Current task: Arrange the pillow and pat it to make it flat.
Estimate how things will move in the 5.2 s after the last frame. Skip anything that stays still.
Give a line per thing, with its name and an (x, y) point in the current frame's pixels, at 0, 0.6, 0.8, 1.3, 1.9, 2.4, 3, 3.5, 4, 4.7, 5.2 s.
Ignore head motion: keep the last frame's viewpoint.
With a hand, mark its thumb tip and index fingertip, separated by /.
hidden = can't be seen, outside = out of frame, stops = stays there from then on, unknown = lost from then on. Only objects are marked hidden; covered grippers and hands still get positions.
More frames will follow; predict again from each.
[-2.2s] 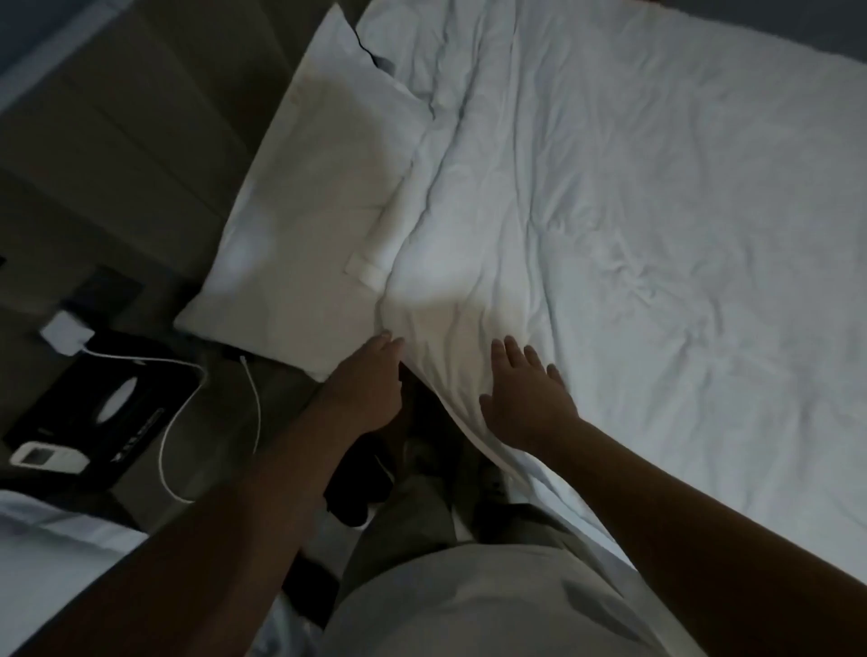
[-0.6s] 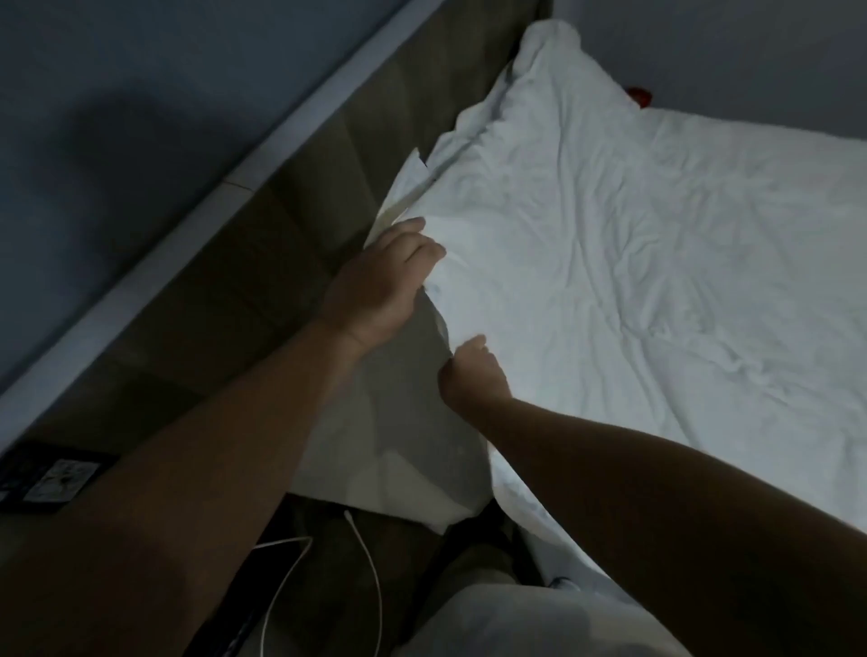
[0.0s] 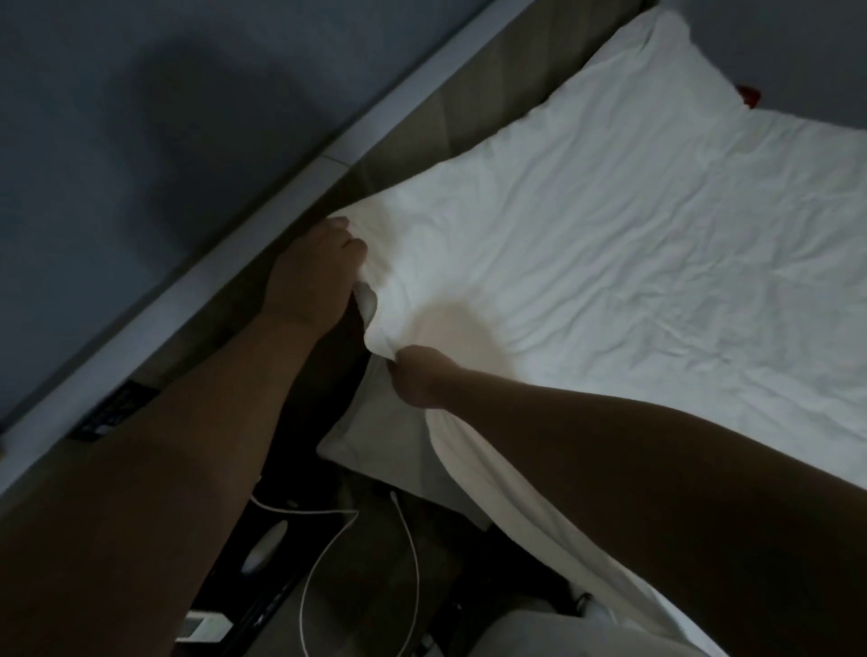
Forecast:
white duvet: (664, 271) (666, 316) (696, 319) (790, 323) outside outside (824, 300) (811, 297) outside stops
left hand: (341, 273)/(348, 257) (353, 280)/(357, 282) (389, 305)/(395, 272) (484, 267)/(487, 270) (561, 169)/(556, 168) outside (656, 95)/(655, 94) (708, 68)/(700, 59) (754, 208)/(770, 188) outside outside
right hand: (399, 362)/(403, 367) (475, 438)/(483, 436) (502, 414)/(499, 421) (594, 394)/(585, 398) outside outside outside/(865, 162) (866, 158)/(861, 167) outside outside outside

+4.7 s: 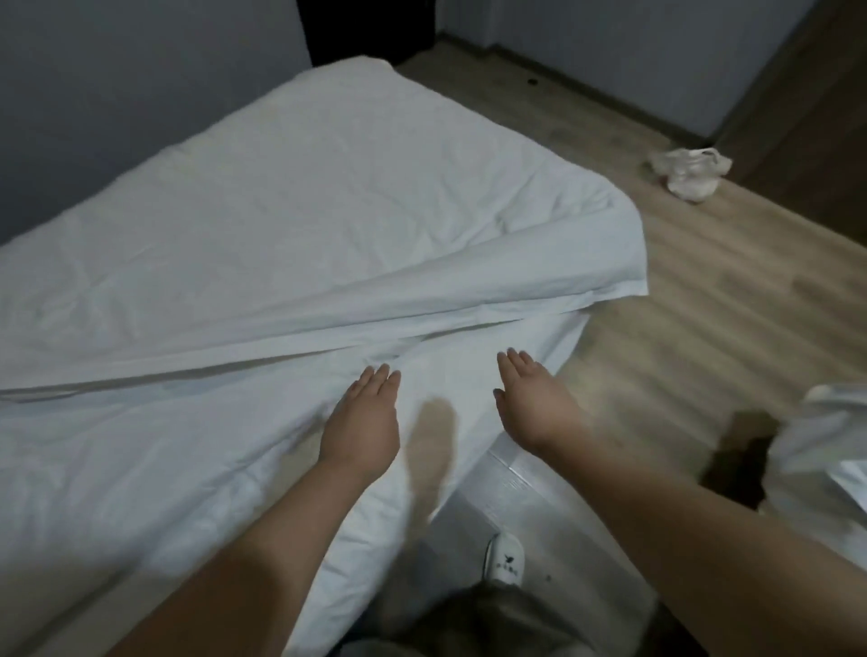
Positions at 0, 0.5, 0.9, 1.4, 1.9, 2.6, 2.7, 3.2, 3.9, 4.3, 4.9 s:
white duvet: (257, 298) (257, 298) (257, 298) (428, 250) (402, 204) (373, 151) (357, 154) (297, 201) (301, 230) (327, 224) (291, 210)
left hand: (387, 401)/(391, 359) (545, 329)/(555, 319) (593, 295)/(605, 284) (608, 264)/(600, 261) (611, 189)/(622, 171) (532, 65)/(530, 60) (510, 46)/(505, 44) (446, 5)/(441, 8) (406, 48)/(399, 54) (452, 56)/(438, 68) outside
right hand: (501, 387)/(506, 350) (647, 346)/(640, 322) (652, 302)/(649, 282) (641, 302)/(647, 276) (663, 209)/(671, 183) (618, 38)/(606, 36) (589, 22)/(579, 23) outside (448, 40)/(442, 49) (440, 41)/(437, 51) outside

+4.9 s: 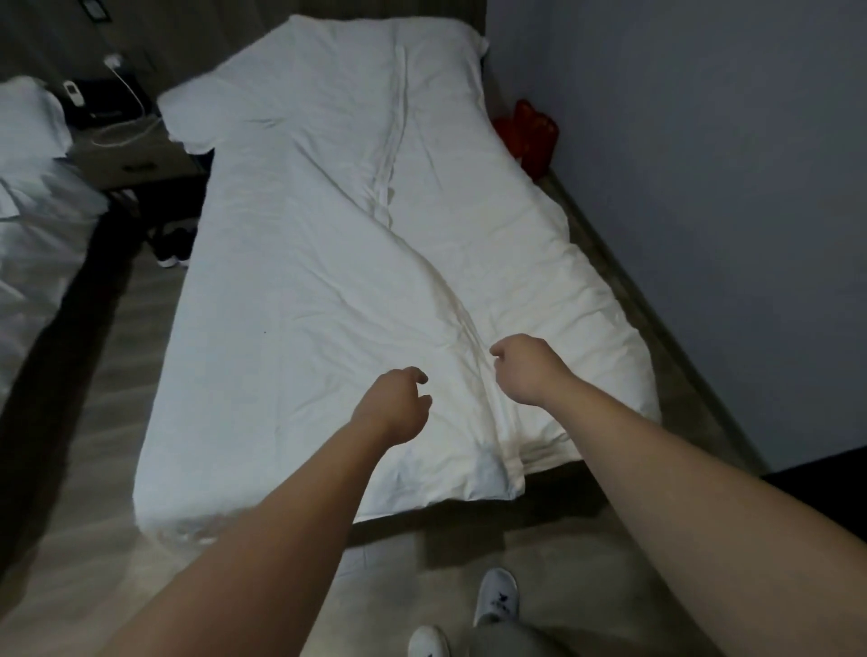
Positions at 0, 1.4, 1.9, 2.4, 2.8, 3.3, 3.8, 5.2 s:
white duvet: (413, 237) (413, 237) (413, 237) (413, 237) (413, 237) (413, 237) (413, 237) (407, 66)
left hand: (426, 393)/(421, 373) (630, 256)/(609, 258) (627, 150)/(609, 155) (556, 105)/(540, 111) (511, 50)/(493, 51) (467, 53)/(447, 54) (432, 48)/(416, 50) (413, 61)/(395, 59)
right hand: (509, 362)/(500, 360) (741, 164)/(710, 137) (678, 89)/(650, 69) (586, 53)/(559, 43) (534, 25)/(512, 13) (479, 11)/(459, 8) (438, 17)/(420, 17) (405, 25)/(391, 25)

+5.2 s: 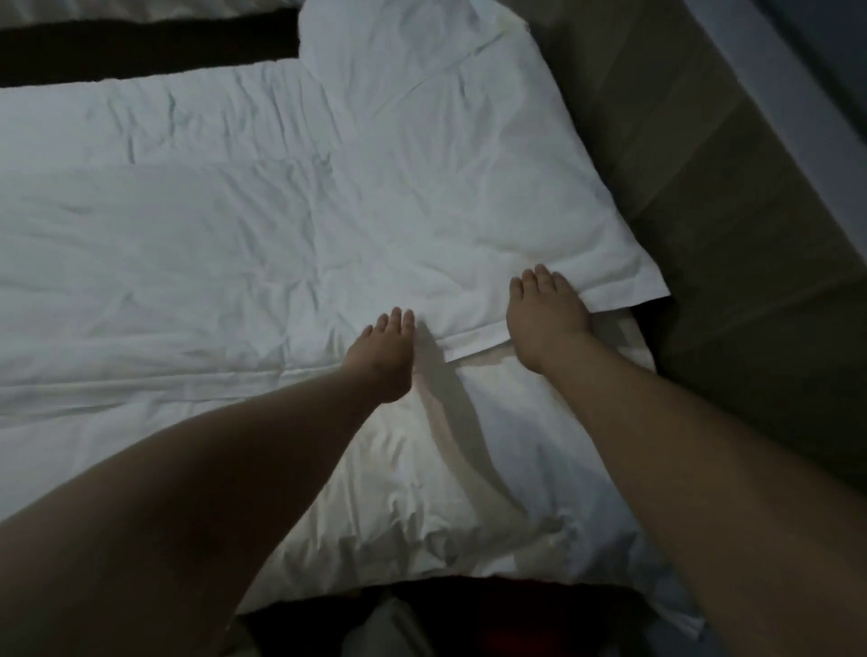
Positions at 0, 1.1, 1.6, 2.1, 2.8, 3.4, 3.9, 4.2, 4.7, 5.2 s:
white duvet: (298, 339) outside outside outside outside outside stops
left hand: (401, 359)/(403, 306) outside outside outside outside outside outside outside outside outside
right hand: (524, 320)/(523, 273) outside outside outside outside outside outside outside outside outside

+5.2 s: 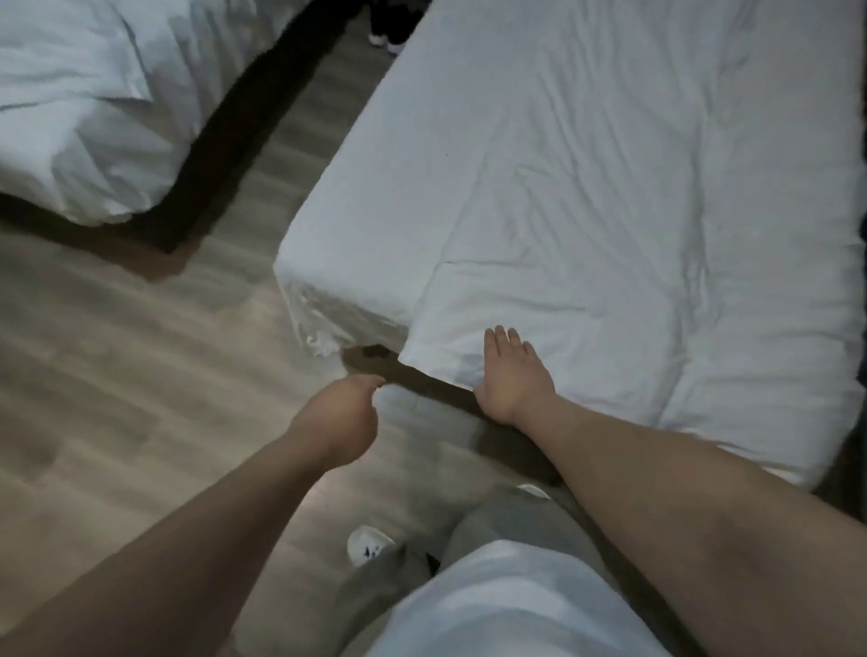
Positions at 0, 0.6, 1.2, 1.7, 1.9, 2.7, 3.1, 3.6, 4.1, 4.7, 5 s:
white duvet: (664, 217) (631, 311) (625, 333) (617, 316) (600, 316) stops
left hand: (365, 402)/(379, 372) (425, 343)/(419, 344) (398, 370)/(393, 371) (410, 293)/(417, 277) (454, 243)/(469, 225) (489, 216)/(512, 202) (509, 172)/(526, 153) (510, 175)/(526, 155) (563, 100)/(581, 85) (559, 100)/(581, 84) (560, 107)/(581, 90)
right hand: (479, 378)/(494, 327) (443, 376)/(465, 329) (429, 379)/(447, 351) (406, 377)/(433, 357) (428, 305)/(457, 290) (458, 254)/(488, 257) (459, 258)/(490, 260) (502, 191)/(528, 195) (500, 197)/(528, 202) (512, 133)/(538, 142) (537, 118)/(556, 131)

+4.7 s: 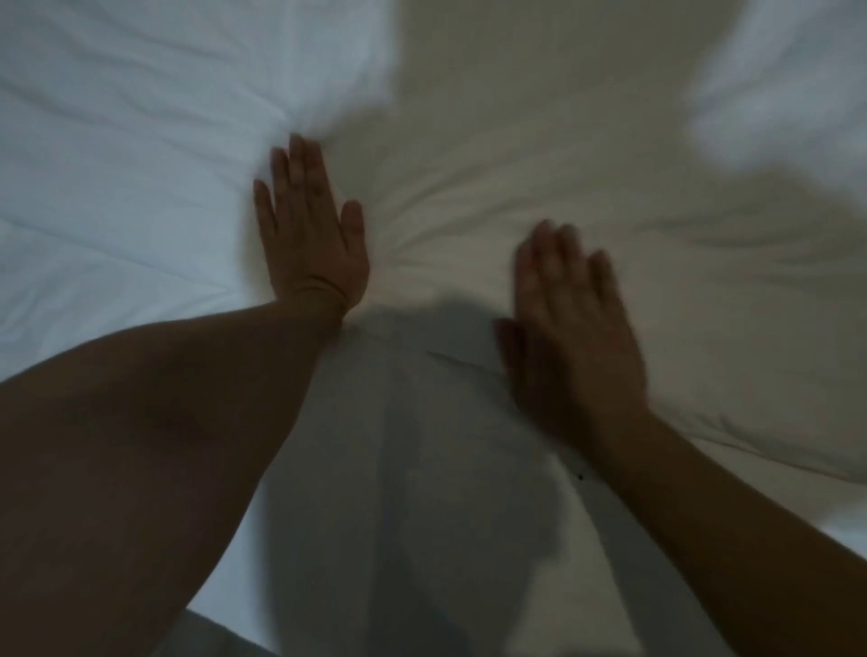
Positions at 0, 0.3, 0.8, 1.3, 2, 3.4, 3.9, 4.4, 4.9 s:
left hand: (345, 201)/(302, 149) (350, 202)/(306, 152) (354, 202)/(309, 155) (347, 204)/(305, 153) (125, 153)/(92, 99) outside outside outside outside
right hand: (509, 313)/(538, 239) (405, 254)/(450, 202) (410, 258)/(450, 199) (407, 257)/(452, 202) (190, 190)/(248, 143) outside outside outside outside

